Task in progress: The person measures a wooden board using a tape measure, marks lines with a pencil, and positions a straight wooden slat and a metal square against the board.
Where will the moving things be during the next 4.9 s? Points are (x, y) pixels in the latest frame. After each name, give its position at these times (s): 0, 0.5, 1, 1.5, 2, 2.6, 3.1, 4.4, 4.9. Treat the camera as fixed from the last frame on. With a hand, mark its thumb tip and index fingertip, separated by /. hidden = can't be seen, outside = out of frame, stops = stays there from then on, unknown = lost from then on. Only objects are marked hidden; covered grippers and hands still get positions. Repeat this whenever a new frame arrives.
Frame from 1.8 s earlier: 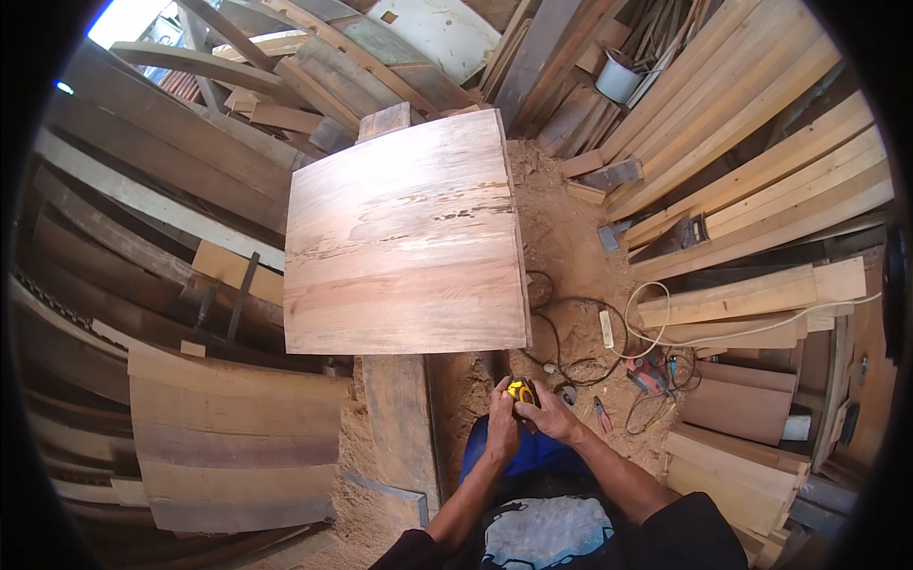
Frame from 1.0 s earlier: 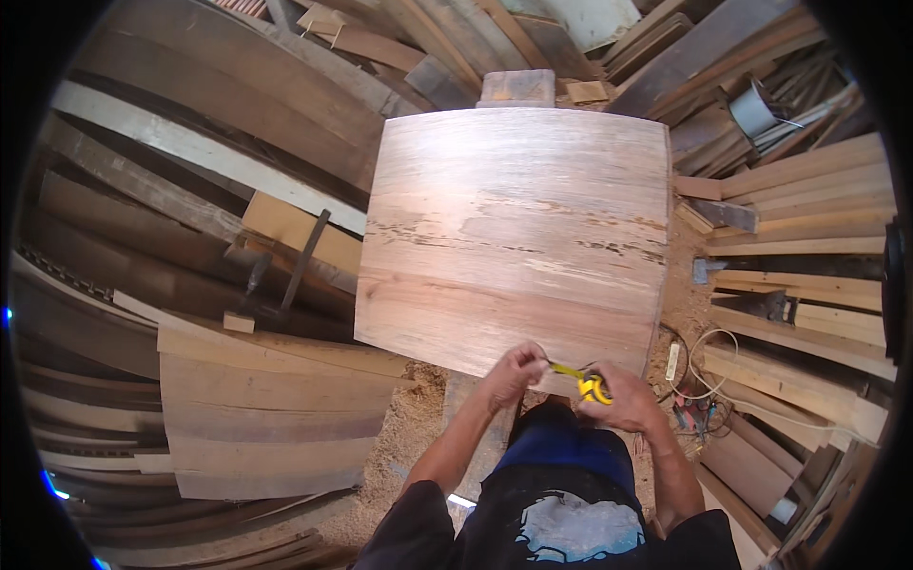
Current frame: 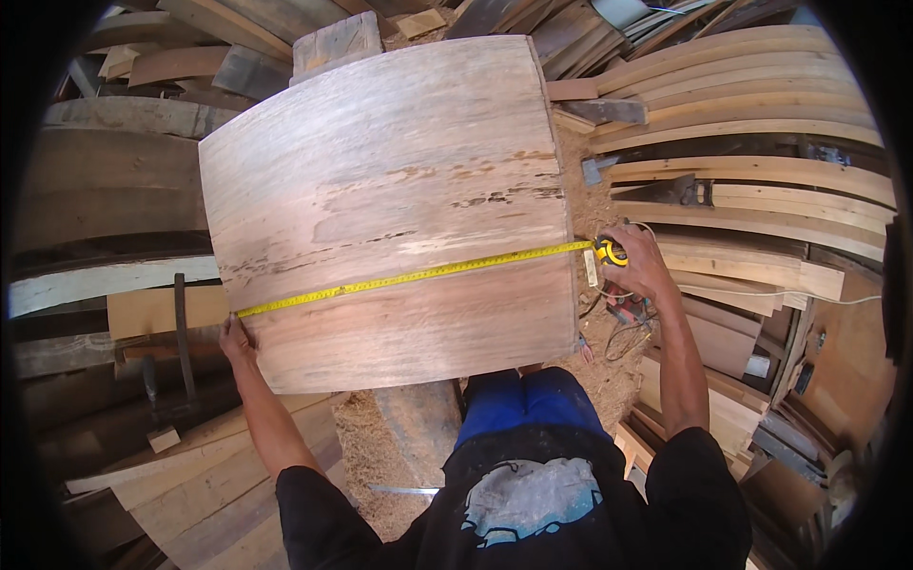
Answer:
yellow tape measure: (609, 251) (593, 263) (451, 378) (427, 409) (437, 409) stops
long thin wooden slat: (200, 446) (200, 446) (200, 446) (200, 446) (200, 446) (200, 446) (200, 446) (196, 276) (475, 186)
dark pencil: hidden hidden (530, 372) hidden hidden (567, 368) (584, 349) (493, 377) (512, 389)
left hand: (230, 312)/(236, 316) (227, 314)/(231, 311) (261, 339)/(250, 333) (361, 404)/(336, 394) (399, 468)/(385, 483) (394, 456)/(384, 466) (255, 428)/(252, 443) (202, 217)/(244, 209) (447, 136)/(458, 144)
right hand: (609, 271)/(606, 233) (592, 288)/(589, 252) (453, 396)/(465, 366) (429, 422)/(439, 392) (451, 415)/(449, 386) (573, 378)/(576, 364) (580, 358)/(588, 352) (481, 396)/(482, 382) (506, 404)/(499, 397)

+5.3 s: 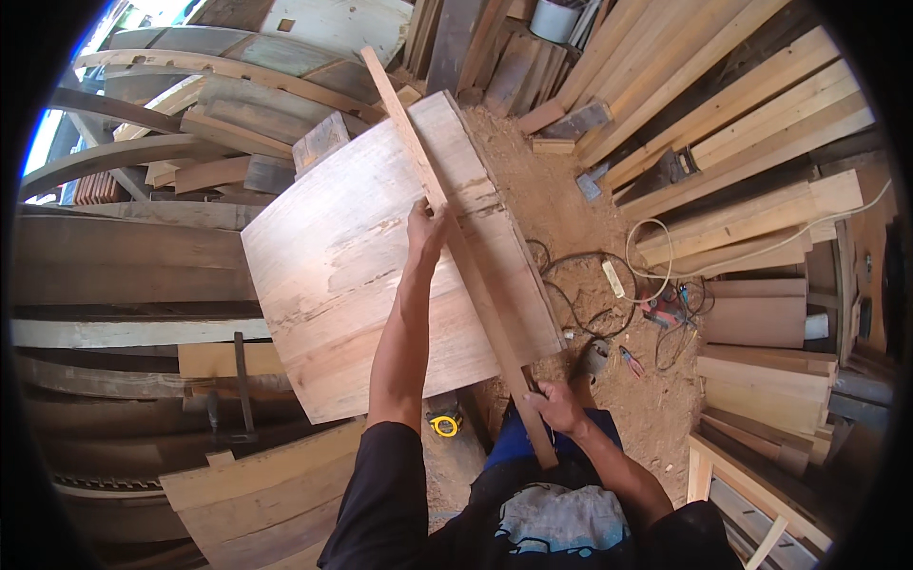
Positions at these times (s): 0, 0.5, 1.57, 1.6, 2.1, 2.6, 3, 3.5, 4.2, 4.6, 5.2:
long thin wooden slat: (454, 235) (473, 248) (489, 222) stops
dark pencil: (536, 389) (551, 380) (561, 362) stops
left hand: (440, 197)/(435, 197) (465, 214)/(426, 196) (477, 188)/(439, 168) (477, 188)/(438, 167) (484, 187)/(444, 165) stops
right hand: (526, 393)/(524, 397) (540, 384)/(543, 383) (550, 365)/(558, 373) (549, 365)/(558, 373) (551, 364)/(553, 369) (552, 364)/(558, 370) stops

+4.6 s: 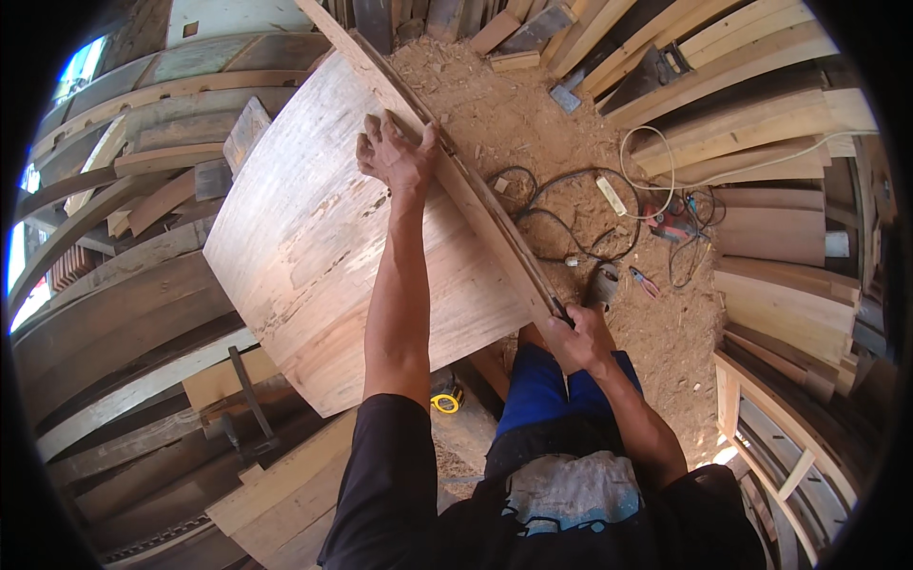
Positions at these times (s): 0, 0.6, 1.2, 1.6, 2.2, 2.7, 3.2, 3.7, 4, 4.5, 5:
long thin wooden slat: (447, 171) (448, 174) (449, 175) (448, 173) (447, 170) (444, 162) (440, 161) (427, 144) (416, 135) stops
dark pencil: (565, 313) (564, 312) (564, 313) (564, 311) (565, 313) (571, 309) (561, 309) (578, 291) (574, 286) (554, 256) (554, 252)
left hand: (435, 127)/(382, 114) (428, 123)/(381, 111) (427, 123)/(382, 111) (426, 121)/(381, 111) (415, 124)/(380, 113) (417, 124)/(395, 104) (408, 127)/(386, 107) (402, 129)/(373, 110) (332, 96)/(304, 87) (324, 123)/(293, 114) (349, 388)/(363, 388)
right hand: (553, 321)/(557, 323) (552, 320)/(561, 323) (551, 320)/(559, 322) (552, 320)/(563, 323) (552, 320)/(559, 322) (558, 319)/(563, 318) (547, 319)/(551, 319) (560, 297)/(573, 301) (559, 297)/(570, 302) (541, 266)/(555, 274) (540, 265)/(538, 266)

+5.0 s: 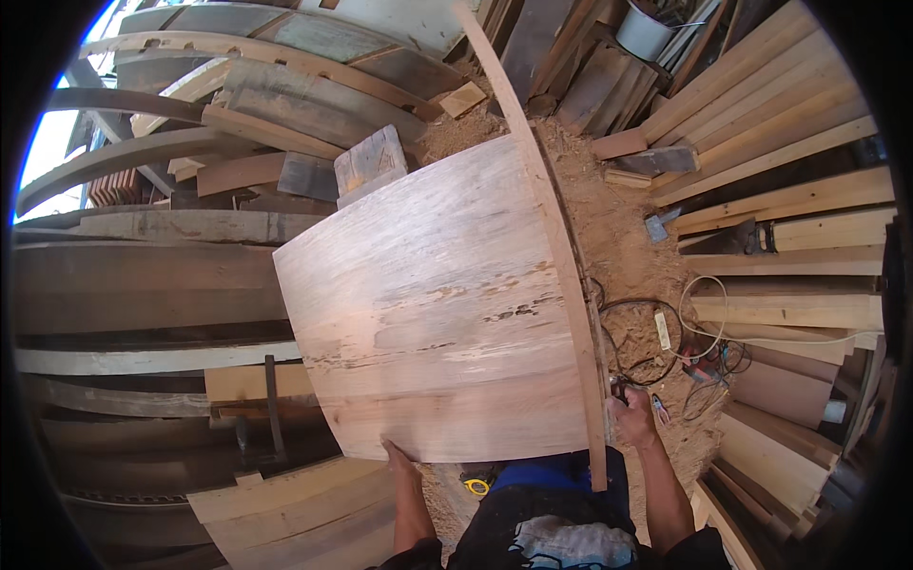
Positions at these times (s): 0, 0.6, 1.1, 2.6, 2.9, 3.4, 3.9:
long thin wooden slat: (561, 256) (561, 256) (568, 304) (474, 401) stops
dark pencil: (622, 393) (613, 398) (612, 426) (628, 390) (629, 385) (594, 410) hidden
left hand: (380, 435)/(390, 436) (374, 419)/(361, 427) (561, 253)/(517, 221) (467, 529)/(447, 542) (488, 531)/(491, 540) (483, 529)/(485, 536) (461, 514)/(456, 520)
right hand: (608, 401)/(604, 400) (596, 407)/(595, 403) (596, 425)/(602, 421) (620, 399)/(618, 392) (620, 393)/(620, 385) (593, 415)/(591, 404) (519, 479)/(509, 457)

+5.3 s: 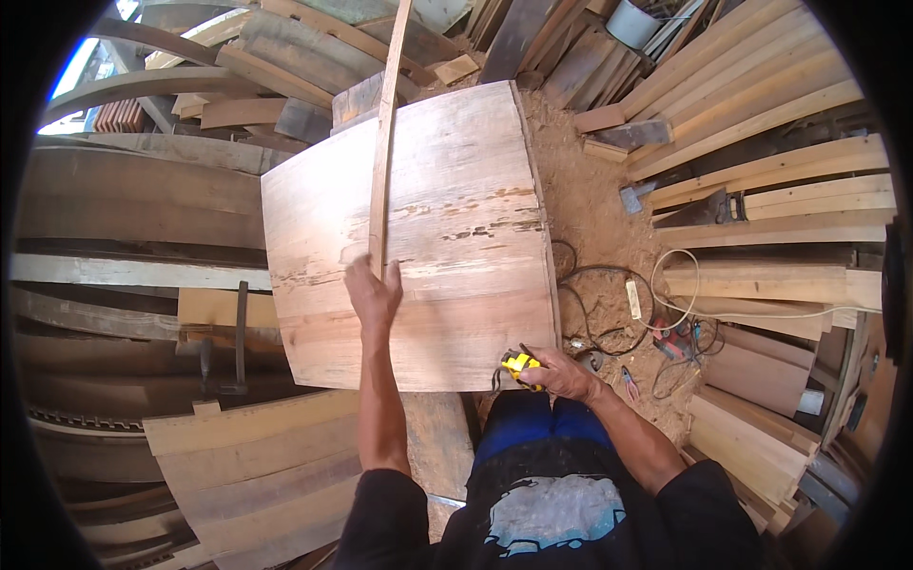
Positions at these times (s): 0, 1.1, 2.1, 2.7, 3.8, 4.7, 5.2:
yellow tape measure: (522, 368) (603, 328) (379, 346) (593, 339) (564, 291) (542, 106) (515, 140)
long thin wooden slat: (382, 157) (362, 171) (317, 199) (356, 206) (355, 170) (319, 131) (324, 134)
left hand: (397, 266)/(378, 258) (383, 336)/(360, 323) (364, 335)/(346, 323) (367, 333)/(351, 326) (375, 329)/(362, 320) (358, 317)/(347, 308) (363, 322)/(350, 315)
right hand: (519, 374)/(509, 376) (601, 351)/(598, 320) (386, 360)/(392, 342) (599, 356)/(590, 330) (566, 309)/(562, 281) (546, 121)/(537, 97) (525, 163)/(513, 142)

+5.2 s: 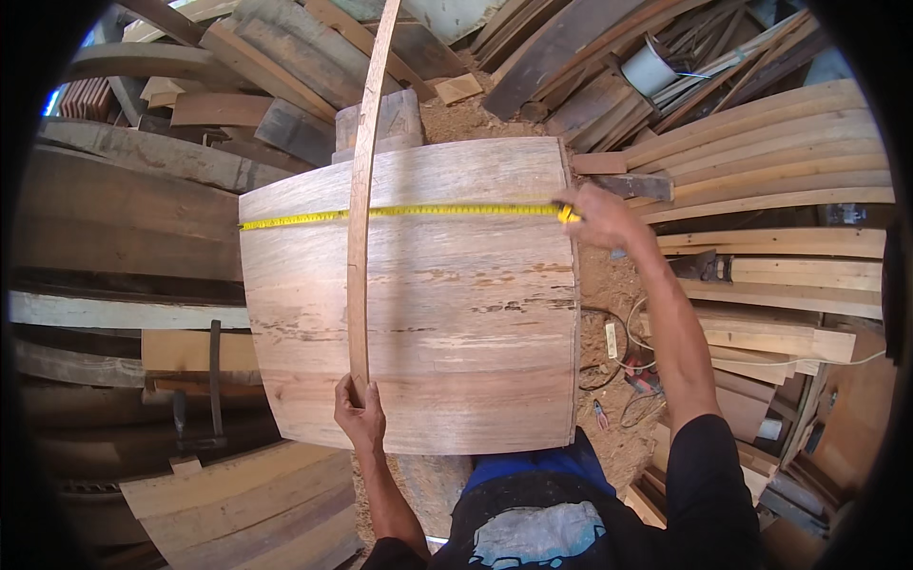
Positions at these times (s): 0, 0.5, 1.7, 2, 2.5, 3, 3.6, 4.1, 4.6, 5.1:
yellow tape measure: (568, 214) (483, 461) (457, 489) stops
long thin wooden slat: (361, 178) (342, 179) (375, 328) stops
metal try square: (435, 543) (435, 543) (435, 543) (426, 539) (424, 547) (539, 468) (577, 456) (580, 425) stops
dark pencil: hidden hidden hidden (513, 438) (501, 458) hidden hidden (551, 455) (562, 440) (613, 418)
left hand: (371, 383)/(355, 373) (346, 381)/(330, 372) (410, 516)/(391, 520) (424, 527)/(422, 533) (395, 513)/(395, 514) (501, 419)/(493, 412) (518, 477)/(531, 458) (520, 450)/(550, 419) (524, 453)/(557, 422) (528, 452)/(557, 422)
right hand: (566, 234)/(554, 206) (482, 467)/(475, 446) (482, 469)/(487, 451) (510, 448)/(516, 437) (502, 471)/(508, 454) (511, 471)/(509, 465) (558, 461)/(557, 452) (538, 442)/(534, 434) (548, 438)/(546, 444) (606, 416)/(605, 403)

